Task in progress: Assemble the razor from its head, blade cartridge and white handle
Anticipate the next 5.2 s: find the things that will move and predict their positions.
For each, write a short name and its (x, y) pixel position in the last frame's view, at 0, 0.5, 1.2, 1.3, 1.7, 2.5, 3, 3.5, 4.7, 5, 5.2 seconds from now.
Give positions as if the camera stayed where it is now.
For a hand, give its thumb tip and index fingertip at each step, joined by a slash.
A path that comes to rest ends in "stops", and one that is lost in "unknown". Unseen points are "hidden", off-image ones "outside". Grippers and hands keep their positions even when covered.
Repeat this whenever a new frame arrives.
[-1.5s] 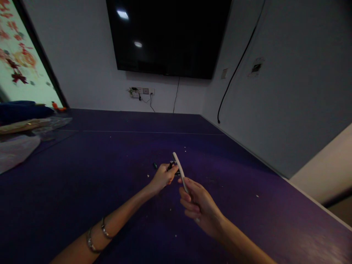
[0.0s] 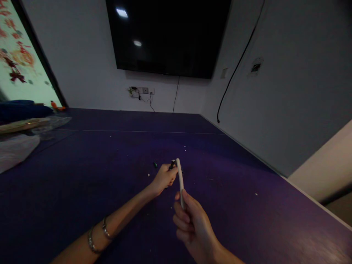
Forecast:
white toothbrush: (181, 188) (184, 180) (177, 189) (183, 176) (192, 141) (181, 157) (180, 154) (179, 154) (178, 157) (182, 160) (177, 163)
left hand: (182, 166)/(174, 175) (183, 167)/(175, 177) (181, 165)/(172, 173) (179, 164)/(172, 172) (172, 164)/(174, 168) (171, 165)/(172, 168) (171, 164)/(172, 167) (171, 163)/(172, 168) (175, 163)/(169, 174) (176, 164)/(171, 175) (178, 168)/(173, 178)
right hand: (183, 191)/(176, 200) (184, 185)/(181, 197) (180, 190)/(174, 196) (184, 180)/(179, 185) (194, 144)/(193, 149) (182, 156)/(188, 165) (182, 155)/(188, 164) (182, 154)/(187, 163) (182, 156)/(188, 165) (185, 160)/(193, 167) (183, 162)/(190, 169)

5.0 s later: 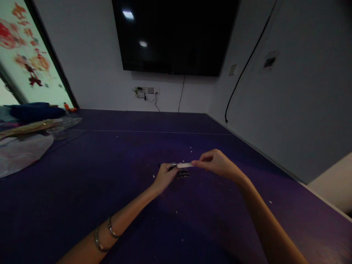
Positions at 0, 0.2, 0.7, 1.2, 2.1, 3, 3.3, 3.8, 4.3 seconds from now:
black and silver razor handle: (171, 168) (172, 173) (173, 174) (173, 173) (160, 155) (163, 158) (164, 158) (165, 160) (166, 160)
white toothbrush: (189, 165) (184, 168) (186, 170) (187, 171) (196, 161) (178, 191) stops
left hand: (182, 167)/(177, 177) (184, 171)/(179, 180) (185, 172)/(180, 182) (184, 172)/(178, 181) (171, 151)/(161, 163) (175, 155)/(165, 164) (176, 155)/(165, 164) (177, 158)/(167, 166) (177, 157)/(167, 167)
right hand: (192, 163)/(200, 170) (189, 165)/(197, 172) (191, 166)/(200, 173) (191, 168)/(200, 175) (193, 153)/(196, 164) (175, 180)/(179, 184) (188, 168)/(187, 170) stops

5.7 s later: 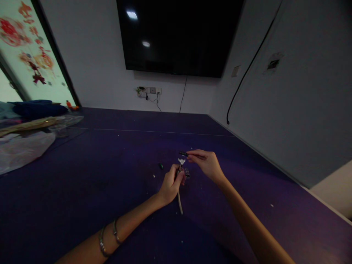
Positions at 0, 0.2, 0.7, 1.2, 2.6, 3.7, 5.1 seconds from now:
black and silver razor handle: (180, 169) (181, 168) (181, 168) (181, 169) (176, 166) (170, 187) (169, 187)
dark razor blade cartridge: (161, 166) (161, 166) (161, 166) (161, 166) hidden (160, 165) (172, 163)
dark razor blade cartridge: (184, 154) (181, 156) (180, 157) (181, 157) (173, 152) (169, 172) hidden
left hand: (183, 171)/(183, 173) (183, 172)/(183, 174) (183, 171)/(183, 175) (184, 171)/(183, 175) (179, 160)/(178, 160) (161, 169)/(162, 161) (172, 168)/(175, 156)
right hand: (189, 156)/(186, 154) (187, 158)/(183, 156) (186, 160)/(183, 157) (188, 159)/(187, 157) (179, 169)/(180, 172) (170, 188)/(171, 194) (181, 169)/(174, 163)

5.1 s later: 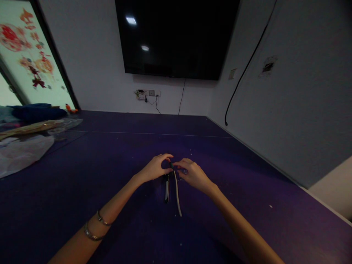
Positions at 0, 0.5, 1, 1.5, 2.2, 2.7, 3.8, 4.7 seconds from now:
dark razor blade cartridge: (171, 165) (174, 166) (176, 163) (176, 165) (185, 171) stops
left hand: (171, 170)/(174, 158) (175, 173)/(177, 162) (172, 165)/(175, 167) (172, 165)/(173, 170) (180, 179)/(182, 166) (182, 180)/(184, 167) stops
right hand: (180, 171)/(173, 165) (178, 170)/(172, 169) (180, 163)/(177, 161) (181, 165)/(178, 162) (190, 172)/(187, 171) (188, 174)/(185, 173) stops

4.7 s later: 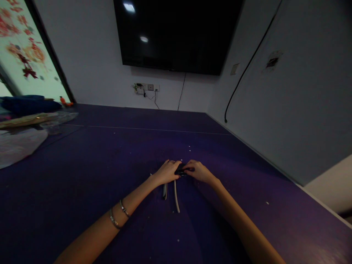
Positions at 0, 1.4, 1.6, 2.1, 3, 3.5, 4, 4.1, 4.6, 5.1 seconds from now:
black and silver razor handle: (165, 189) (165, 180) (168, 171) (179, 162) (226, 177) (230, 181) (240, 189) stops
white toothbrush: (175, 191) (175, 191) (175, 191) (175, 191) (176, 190) (178, 185) (197, 191) (199, 192) (244, 181) (244, 185)
dark razor blade cartridge: hidden (165, 170) (167, 159) (179, 150) (218, 164) stops
left hand: (180, 176)/(183, 164) (167, 184)/(163, 186) (168, 175)/(165, 179) (178, 170)/(173, 170) (178, 184)/(172, 186) (178, 179)/(175, 183) (193, 182)/(189, 182) (195, 183)/(190, 182) (186, 176)/(184, 169) (178, 176)/(179, 163)
right hand: (186, 171)/(182, 169) (195, 159)/(191, 158) (188, 159)/(186, 157) (176, 162)/(178, 159) (224, 173)/(222, 174) (214, 169)/(211, 166) (194, 175)/(194, 170) (195, 175)/(195, 171) (234, 168)/(231, 166) (235, 175)/(233, 177)

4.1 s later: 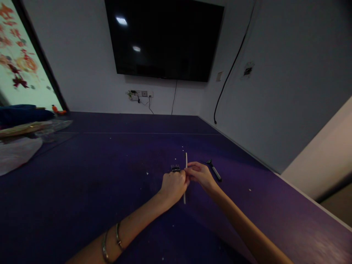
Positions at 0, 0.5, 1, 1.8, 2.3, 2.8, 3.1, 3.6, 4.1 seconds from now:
white toothbrush: (186, 177) (225, 170) (227, 174) (224, 172) stops
clear plastic cartridge case: (176, 169) (176, 169) (175, 168) (178, 168) (197, 178) (227, 169) (235, 170) stops
left hand: (187, 177)/(183, 177) (179, 172)/(178, 167) (172, 174)/(173, 162) (176, 172)/(177, 160) (194, 185)/(195, 167) (174, 171)/(175, 163) (165, 168)/(167, 164) (164, 170)/(167, 167) (160, 170)/(163, 167)
right hand: (186, 170)/(187, 166) (221, 163)/(219, 162) (224, 170)/(222, 172) (220, 163)/(218, 161) (201, 188)/(196, 174) (228, 174)/(223, 164) (239, 174)/(233, 165) (238, 174)/(230, 166) (235, 167)/(230, 159)

